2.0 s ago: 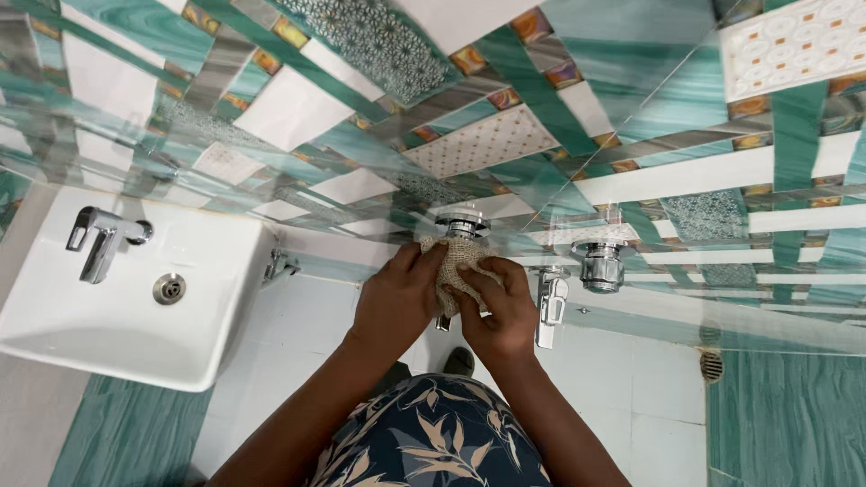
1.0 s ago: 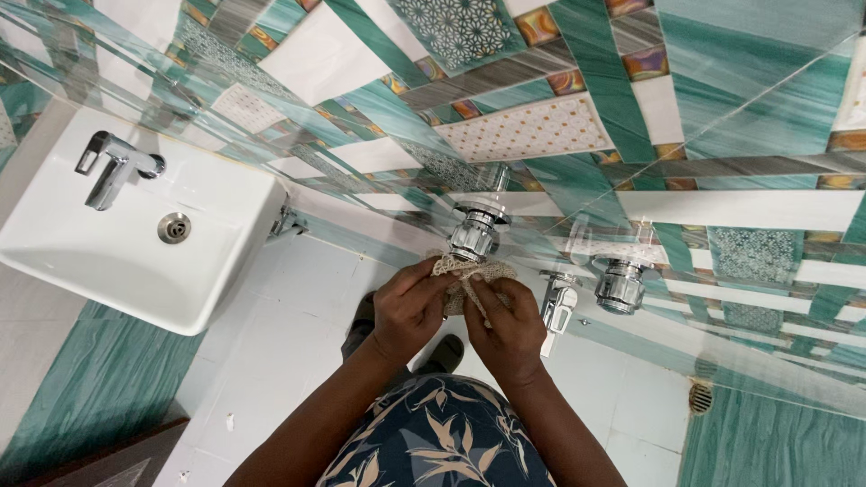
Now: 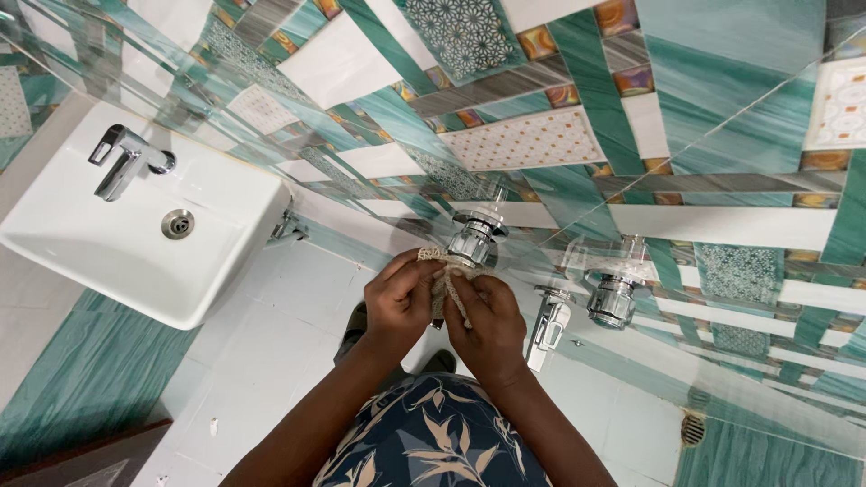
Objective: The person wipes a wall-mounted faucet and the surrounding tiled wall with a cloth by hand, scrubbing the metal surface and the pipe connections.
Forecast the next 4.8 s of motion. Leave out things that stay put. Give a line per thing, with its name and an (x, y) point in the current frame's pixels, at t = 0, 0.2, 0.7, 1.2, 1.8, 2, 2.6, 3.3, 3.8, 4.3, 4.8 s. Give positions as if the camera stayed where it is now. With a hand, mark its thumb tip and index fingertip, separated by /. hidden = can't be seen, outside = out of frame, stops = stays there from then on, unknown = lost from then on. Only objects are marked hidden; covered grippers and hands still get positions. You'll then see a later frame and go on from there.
beige mesh cloth: (447, 277) (449, 274) (450, 277) (452, 269) (450, 276) (448, 271) (451, 287) (453, 287) (449, 283) (477, 286) (470, 286)
left hand: (425, 266)/(437, 261) (427, 268)/(441, 261) (438, 269)/(442, 266) (437, 263)/(438, 258) (440, 268)/(443, 264) (434, 268)/(436, 264) (440, 279)/(439, 280) (432, 282)/(436, 278) (427, 279)/(429, 276) (446, 292)/(427, 280) (448, 305)/(450, 292)
right hand: (450, 297)/(457, 272) (456, 295)/(463, 272) (455, 296)/(459, 273) (449, 293)/(455, 262) (449, 299)/(452, 267) (450, 296)/(453, 266) (456, 303)/(459, 279) (462, 301)/(465, 282) (461, 301)/(465, 294) (487, 292)/(504, 279) (486, 297)/(499, 279)

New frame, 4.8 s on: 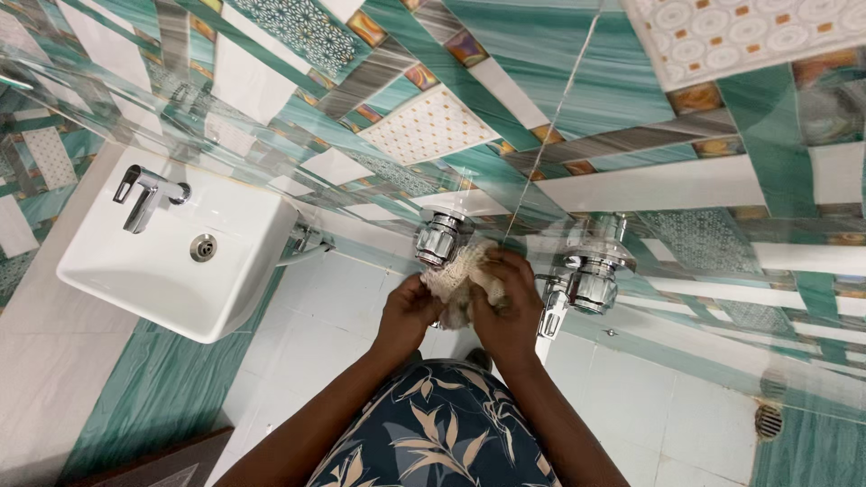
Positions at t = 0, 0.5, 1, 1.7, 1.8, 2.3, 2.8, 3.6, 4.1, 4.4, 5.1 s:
beige mesh cloth: (460, 279) (491, 317) (435, 281) (461, 300) (460, 311) (455, 301) (444, 295) (447, 294) (443, 284) stops
left hand: (445, 300)/(446, 287) (476, 361)/(487, 338) (442, 302)/(448, 295) (448, 293)/(453, 295) (451, 297)/(451, 292) (425, 291)/(427, 280) (419, 293)/(421, 283) (425, 290)/(429, 283) stops
right hand: (474, 287)/(481, 268) (495, 310)/(504, 287) (440, 273)/(454, 257) (466, 284)/(478, 280) (464, 298)/(476, 291) (455, 289)/(460, 279) (445, 281)/(448, 268) (450, 276)/(453, 268) (448, 272)/(461, 266) stops

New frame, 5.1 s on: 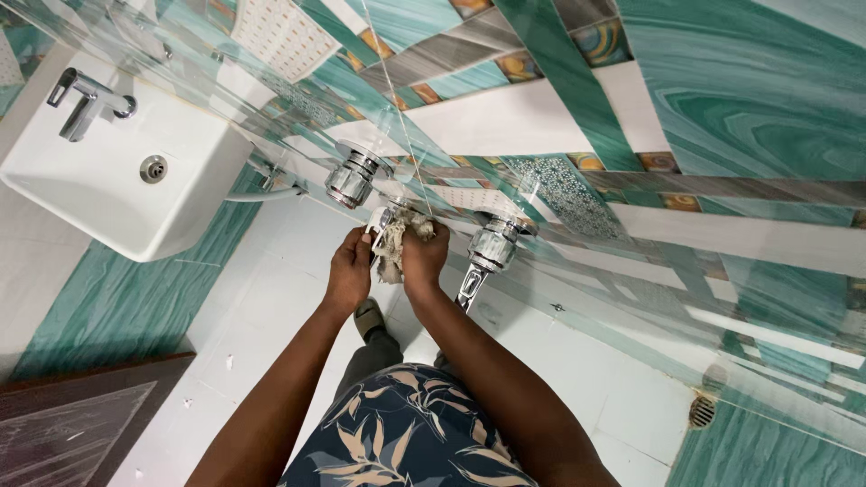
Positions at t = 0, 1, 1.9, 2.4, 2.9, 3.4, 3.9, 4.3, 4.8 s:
beige mesh cloth: (398, 239) (399, 237) (399, 242) (397, 237) (391, 264) (391, 262) (397, 247) (392, 264) (397, 254)
right hand: (407, 224)/(422, 219) (405, 228)/(416, 216) (411, 230)/(421, 224) (404, 234)/(410, 218) (398, 259)/(400, 239) (389, 250)/(394, 233) (399, 241)/(407, 222) stops

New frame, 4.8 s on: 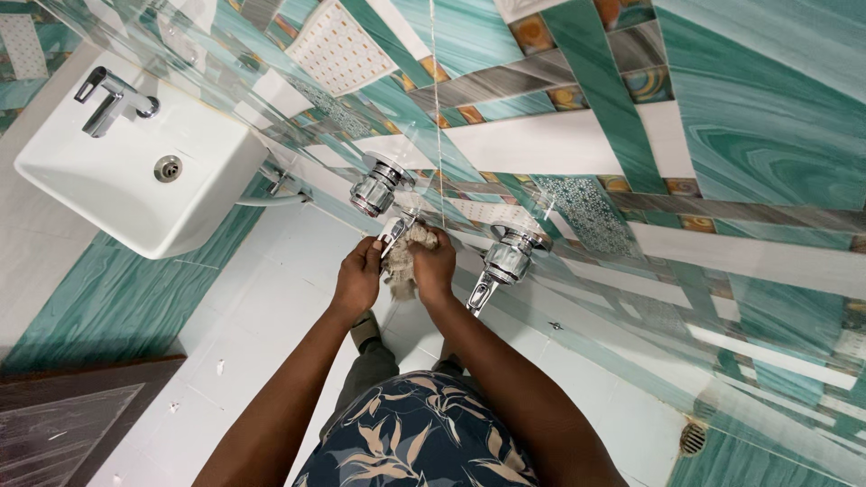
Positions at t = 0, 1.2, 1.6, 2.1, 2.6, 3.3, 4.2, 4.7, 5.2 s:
beige mesh cloth: (406, 257) (370, 294) (352, 260) (345, 255) (355, 251) (381, 219) (362, 210) (363, 185) (343, 173)
left hand: (378, 241)/(387, 245) (380, 288)/(384, 286) (354, 262)/(346, 253) (347, 250)/(349, 241) (353, 250)/(359, 238) (381, 217)/(389, 212) (359, 208)/(373, 199) (365, 182)/(378, 176) (337, 180)/(348, 158)
right hand: (406, 244)/(415, 231) (388, 281)/(383, 274) (382, 285)/(385, 287) (391, 280)/(391, 279) (372, 274)/(378, 269) (370, 297)/(374, 290) (311, 278)/(324, 275) (294, 277)/(310, 274) (295, 281)/(310, 279)

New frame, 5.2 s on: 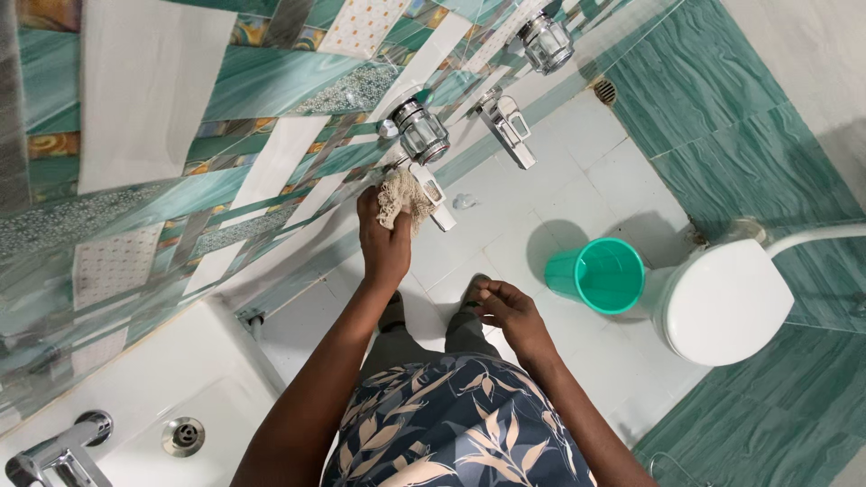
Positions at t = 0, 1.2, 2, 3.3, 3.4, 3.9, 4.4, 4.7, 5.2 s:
beige mesh cloth: (402, 198) (414, 217) (426, 189) (405, 186) (403, 191) (401, 192) (400, 188) (425, 217) (401, 202)
left hand: (403, 208)/(392, 183) (395, 249)/(409, 205) (421, 205)/(416, 172) (413, 202)/(408, 184) (409, 206)/(406, 180) (408, 196)/(408, 187) (400, 197)/(399, 185) (428, 237)/(438, 216) (412, 225)/(421, 219)
right hand: (485, 294)/(476, 288) (449, 244)/(451, 223) (461, 269)/(457, 262) (431, 233)/(402, 193) (426, 232)/(403, 190) (424, 234)/(408, 191) (415, 227)/(400, 187) (425, 250)/(428, 198) (403, 208)/(398, 168)

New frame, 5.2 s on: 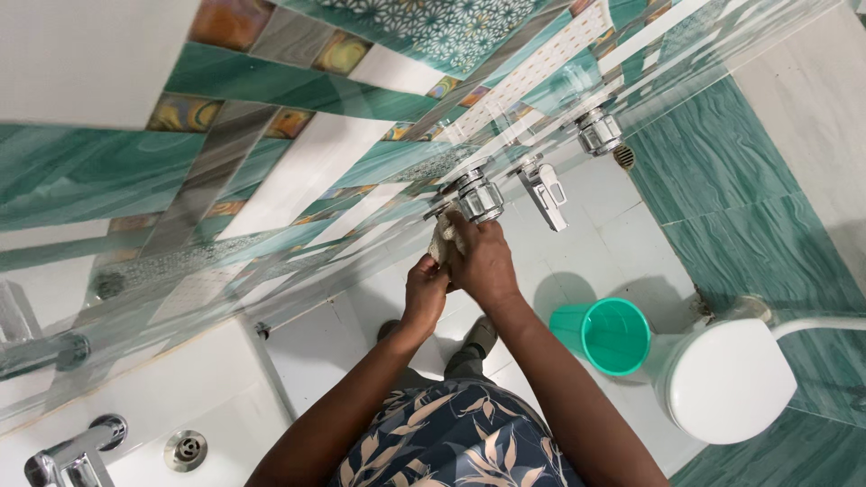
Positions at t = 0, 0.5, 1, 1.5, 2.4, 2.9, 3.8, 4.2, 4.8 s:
beige mesh cloth: (445, 238) (458, 241) (452, 232) (452, 239) (445, 220) (452, 210) (477, 218) (475, 210) (469, 211)
left hand: (450, 260)/(458, 255) (448, 253)/(458, 265) (459, 255)/(469, 256) (460, 263)/(469, 251) (455, 261)/(468, 245) (466, 246)/(472, 246) (472, 252)/(462, 229) (479, 253)/(467, 222) (477, 254)/(459, 226)
right hand: (452, 246)/(451, 209) (449, 273)/(470, 221) (460, 242)/(468, 230) (461, 249)/(454, 217) (459, 237)/(456, 215) (467, 224)/(465, 207) (491, 223)/(480, 198) (481, 224)/(473, 198) (474, 217)/(467, 197)

